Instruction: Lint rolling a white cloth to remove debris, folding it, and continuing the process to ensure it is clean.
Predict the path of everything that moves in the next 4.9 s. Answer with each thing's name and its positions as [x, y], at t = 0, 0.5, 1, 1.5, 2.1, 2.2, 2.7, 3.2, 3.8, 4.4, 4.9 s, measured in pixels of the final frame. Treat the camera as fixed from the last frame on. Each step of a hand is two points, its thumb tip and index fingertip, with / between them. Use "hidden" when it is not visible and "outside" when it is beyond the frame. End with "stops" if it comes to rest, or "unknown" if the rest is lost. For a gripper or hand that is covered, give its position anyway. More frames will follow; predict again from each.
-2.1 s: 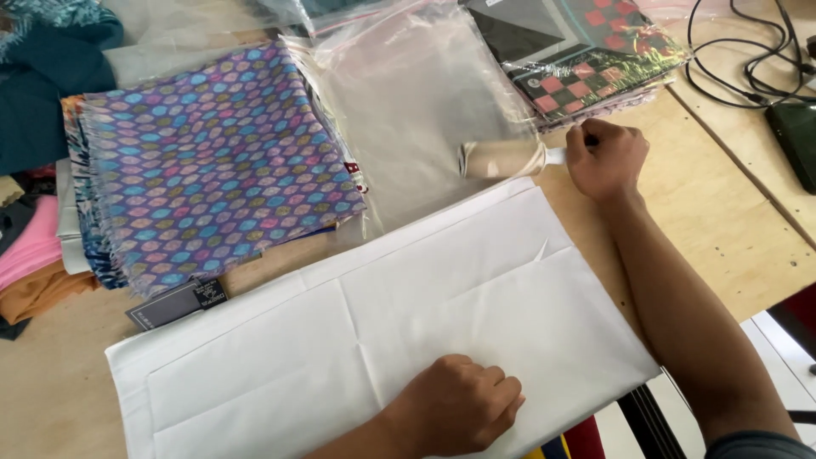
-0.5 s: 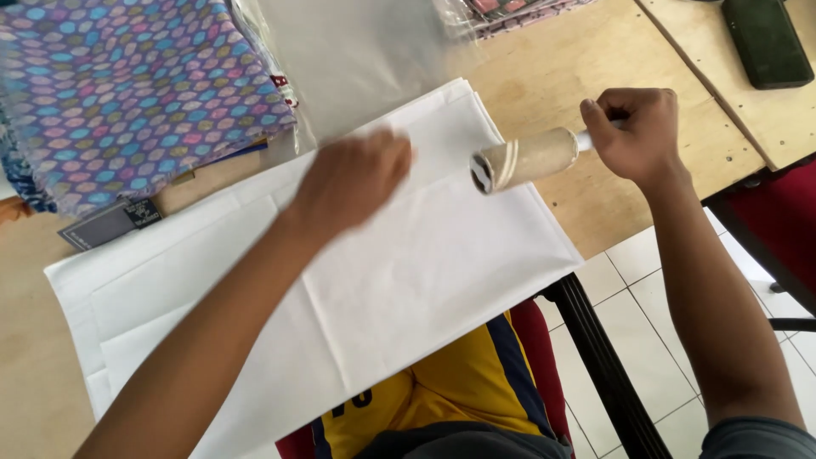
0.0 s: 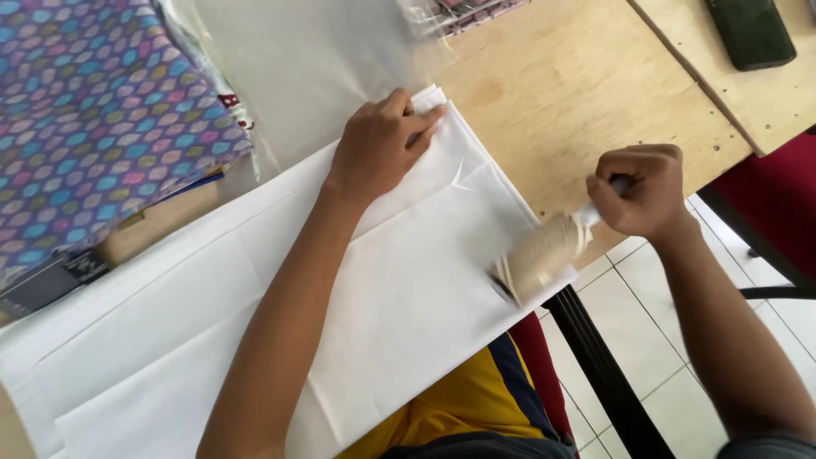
lint roller with white handle: [561, 242] [557, 213] [538, 225] [561, 302] [534, 232] [526, 249] [348, 311] [309, 379] [310, 377] [401, 53] [381, 59]
left hand: [428, 128]/[442, 108] [427, 124]/[441, 107] [423, 123]/[441, 106] [425, 121]/[437, 118] [426, 118]/[417, 128] [428, 102]/[427, 59] [213, 268]/[229, 248] [215, 263]/[222, 246] [216, 262]/[224, 248] outside [54, 357]/[20, 333]
right hand: [600, 181]/[623, 203] [604, 160]/[599, 191] [590, 176]/[605, 207] [588, 225]/[604, 252] [593, 200]/[603, 235] [582, 209]/[599, 246] [397, 270]/[405, 287] [323, 313]/[347, 316] [322, 318]/[345, 319] [407, 134]/[445, 118] [410, 125]/[446, 90]

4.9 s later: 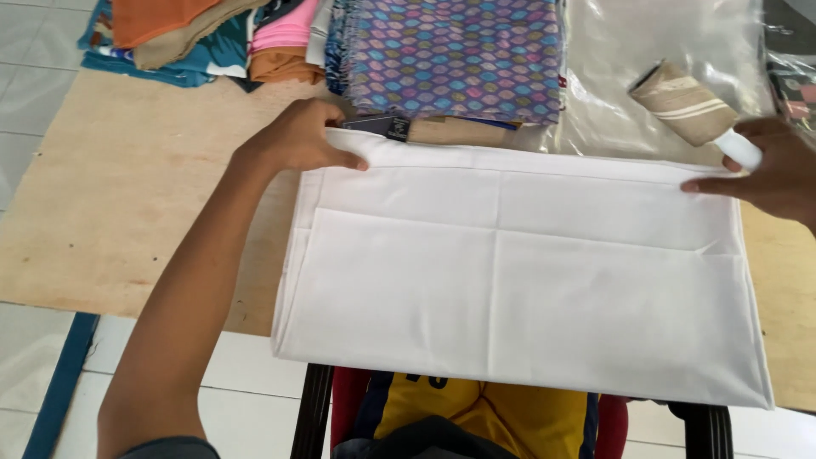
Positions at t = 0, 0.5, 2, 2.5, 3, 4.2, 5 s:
lint roller with white handle: [705, 121] [678, 148] [744, 94] [584, 170] [388, 371] [394, 255] [389, 294]
folded white cloth: [510, 265] [512, 263] [516, 222] [502, 228] [498, 215] stops
left hand: [368, 169]/[348, 141] [367, 169]/[355, 126] [346, 137]/[340, 79] [350, 152]/[348, 126] [363, 159]/[352, 135] stops
right hand: [684, 185]/[744, 177] [690, 209]/[736, 189] [728, 151]/[761, 125] [616, 236]/[617, 217] [442, 341]/[433, 315] [427, 277]/[437, 255] [427, 291]/[442, 269]

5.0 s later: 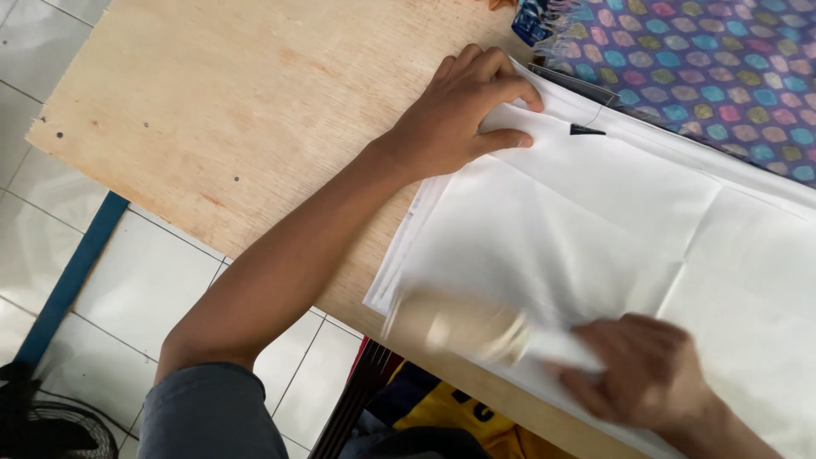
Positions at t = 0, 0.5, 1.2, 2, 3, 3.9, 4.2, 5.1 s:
lint roller with white handle: [497, 334] [506, 290] [498, 395] [486, 313] [447, 404] [456, 412] [514, 267] [525, 264]
right hand: [553, 359]/[580, 337] [539, 334]/[580, 334] [572, 398]/[579, 362] [534, 357]/[571, 352] [519, 414]/[550, 377] [521, 415]/[569, 390] [555, 326]/[598, 332] [571, 324]/[610, 325]

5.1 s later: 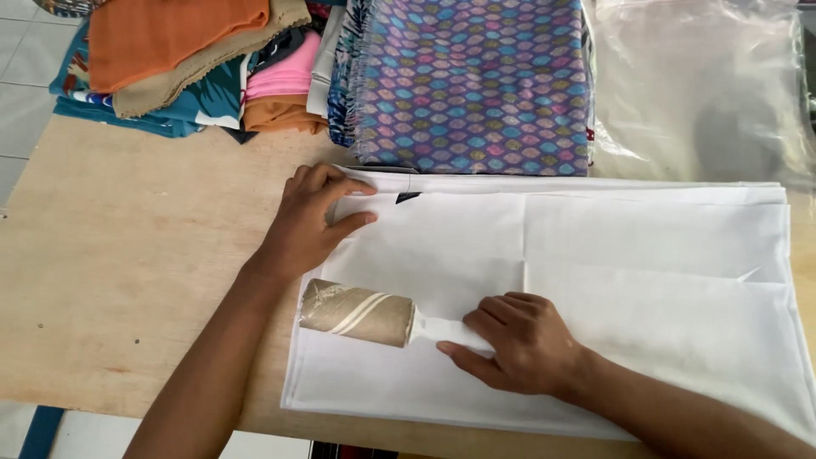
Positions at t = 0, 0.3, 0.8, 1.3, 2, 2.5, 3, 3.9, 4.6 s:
lint roller with white handle: [389, 320] [398, 450] [377, 425] [375, 398] [378, 362] [369, 395] [372, 446] [519, 374] [595, 362]
left hand: [374, 218]/[373, 195] [375, 220]/[373, 197] [375, 218]/[373, 194] [374, 218]/[374, 194] [374, 219]/[372, 195] [375, 218]/[374, 195] [376, 219]/[374, 196] [367, 238]/[371, 206] [570, 277]/[582, 256]
right hand: [439, 355]/[472, 342] [442, 457]/[469, 411] [438, 420]/[471, 388] [439, 400]/[469, 372] [426, 382]/[466, 368] [436, 406]/[462, 381] [432, 435]/[461, 405] [582, 434]/[621, 405] [675, 396]/[694, 433]

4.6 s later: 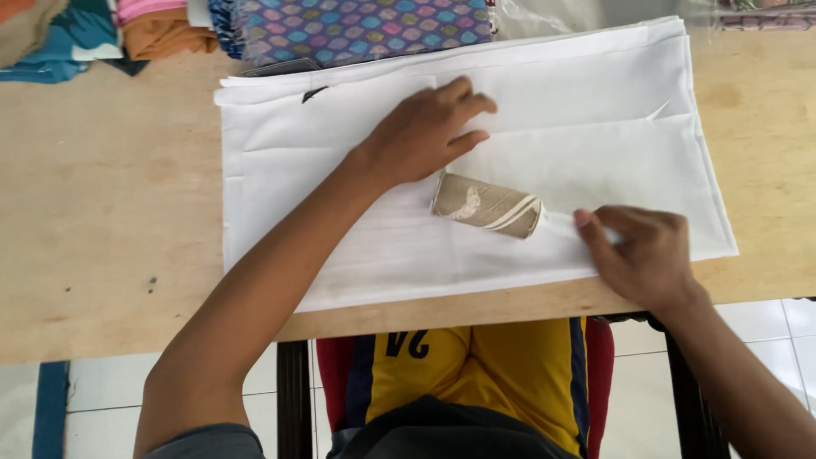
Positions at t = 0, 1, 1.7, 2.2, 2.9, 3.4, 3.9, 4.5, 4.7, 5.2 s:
lint roller with white handle: [515, 214] [541, 314] [539, 317] [527, 249] [545, 291] [537, 252] [516, 246] [543, 305] [518, 272] [538, 335]
right hand: [582, 222]/[606, 255] [621, 232]/[614, 267] [622, 236]/[614, 272] [614, 222]/[610, 255] [637, 225]/[617, 258] [627, 215]/[614, 250] [600, 223]/[617, 255] [631, 224]/[617, 259] [602, 227]/[620, 263] [610, 239]/[619, 277]

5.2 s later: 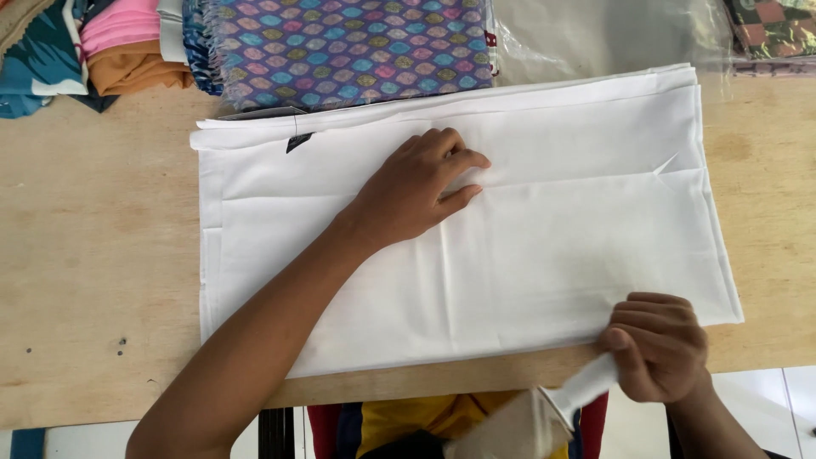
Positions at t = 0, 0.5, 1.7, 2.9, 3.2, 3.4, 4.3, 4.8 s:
lint roller with white handle: [535, 421] [534, 353] [562, 247] [558, 327] [560, 282] [580, 374] [568, 350] [576, 357]
right hand: [615, 324]/[622, 356] [631, 299]/[613, 322] [669, 264]/[651, 315] [653, 279]/[647, 318] [664, 270]/[658, 311] [674, 288]/[651, 324] [660, 276]/[643, 311] [675, 282]/[657, 325]

